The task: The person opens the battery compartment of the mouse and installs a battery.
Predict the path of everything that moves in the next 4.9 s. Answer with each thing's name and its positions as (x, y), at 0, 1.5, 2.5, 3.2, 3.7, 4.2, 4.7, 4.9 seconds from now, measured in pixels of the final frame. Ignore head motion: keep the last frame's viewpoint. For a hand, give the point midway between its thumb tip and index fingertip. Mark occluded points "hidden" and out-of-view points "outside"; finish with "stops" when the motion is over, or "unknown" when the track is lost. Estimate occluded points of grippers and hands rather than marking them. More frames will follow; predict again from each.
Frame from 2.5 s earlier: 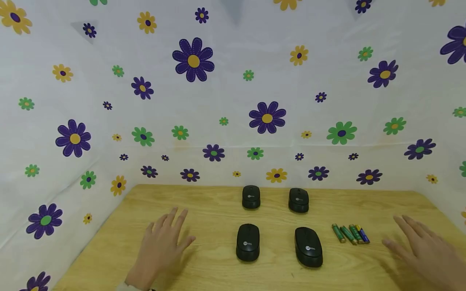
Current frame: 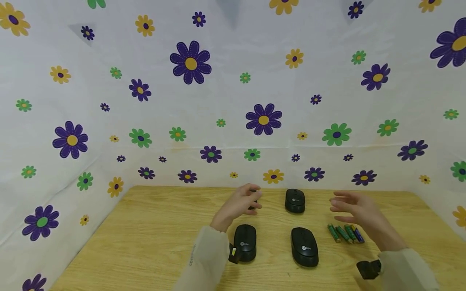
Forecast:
left hand: (262, 189) (277, 188) (278, 190) (280, 191) (287, 193) stops
right hand: (331, 195) (315, 192) (308, 192) (304, 193) (300, 194) stops

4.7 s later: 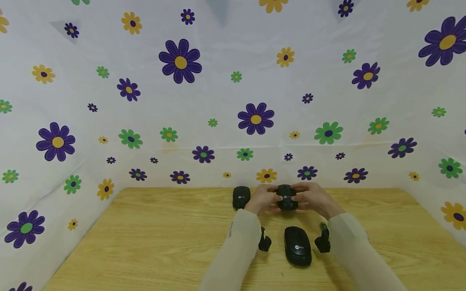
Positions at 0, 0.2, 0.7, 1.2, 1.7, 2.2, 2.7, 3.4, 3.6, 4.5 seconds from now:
black wireless mouse: (287, 197) (287, 198) (286, 199) (285, 201) (284, 203) (285, 204) (284, 200) (284, 205) (283, 208) (282, 226)
black battery cover: hidden hidden hidden hidden hidden hidden hidden (286, 191) (285, 193) (284, 208)
left hand: (281, 191) (281, 191) (280, 192) (279, 193) (278, 195) (278, 195) (279, 201) (278, 200) (279, 202) (277, 217)
right hand: (292, 191) (292, 191) (291, 193) (291, 195) (288, 195) (288, 195) (289, 194) (288, 200) (288, 201) (285, 209)

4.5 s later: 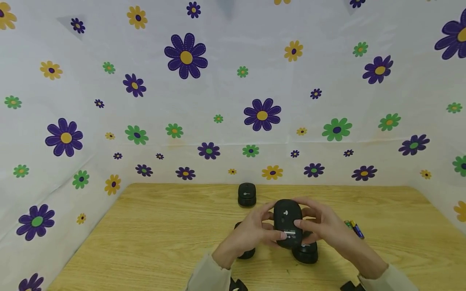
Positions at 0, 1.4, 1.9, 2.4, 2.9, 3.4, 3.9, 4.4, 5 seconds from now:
black wireless mouse: (288, 224) (290, 234) (290, 234) (290, 235) (289, 235) (287, 234) (289, 236) (286, 236) (286, 239)
black battery cover: (291, 206) (292, 214) (292, 214) (292, 215) (291, 215) (289, 211) (296, 201) (305, 185) (306, 182)
left hand: (283, 214) (286, 222) (285, 222) (283, 224) (284, 224) (281, 223) (283, 225) (279, 226) (279, 227)
right hand: (292, 207) (291, 215) (291, 216) (290, 217) (289, 217) (288, 214) (295, 205) (303, 188) (307, 183)

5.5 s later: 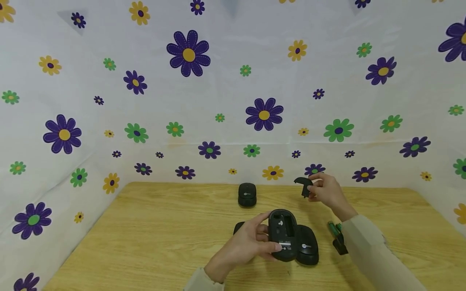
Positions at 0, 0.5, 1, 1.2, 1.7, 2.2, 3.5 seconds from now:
black battery cover: (306, 184) (306, 186) (305, 194) stops
right hand: (307, 182) (308, 185) (309, 191) (309, 192) (313, 191) (320, 190) (337, 199)

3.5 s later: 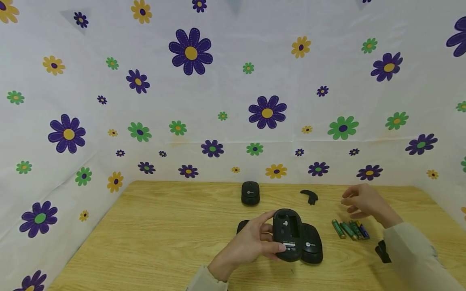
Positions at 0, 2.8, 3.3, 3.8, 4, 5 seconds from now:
blue and yellow battery: (363, 230) hidden hidden (364, 220) (363, 218) (348, 211)

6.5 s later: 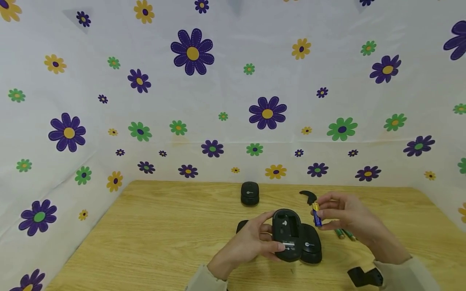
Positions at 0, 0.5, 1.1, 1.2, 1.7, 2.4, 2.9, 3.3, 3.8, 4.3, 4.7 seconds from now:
blue and yellow battery: (317, 214) (311, 216) (305, 218) (303, 219) (298, 220) (294, 224) stops
right hand: (314, 207) (311, 208) (305, 208) (304, 208) (301, 211) (297, 212) (287, 208) (284, 211) stops

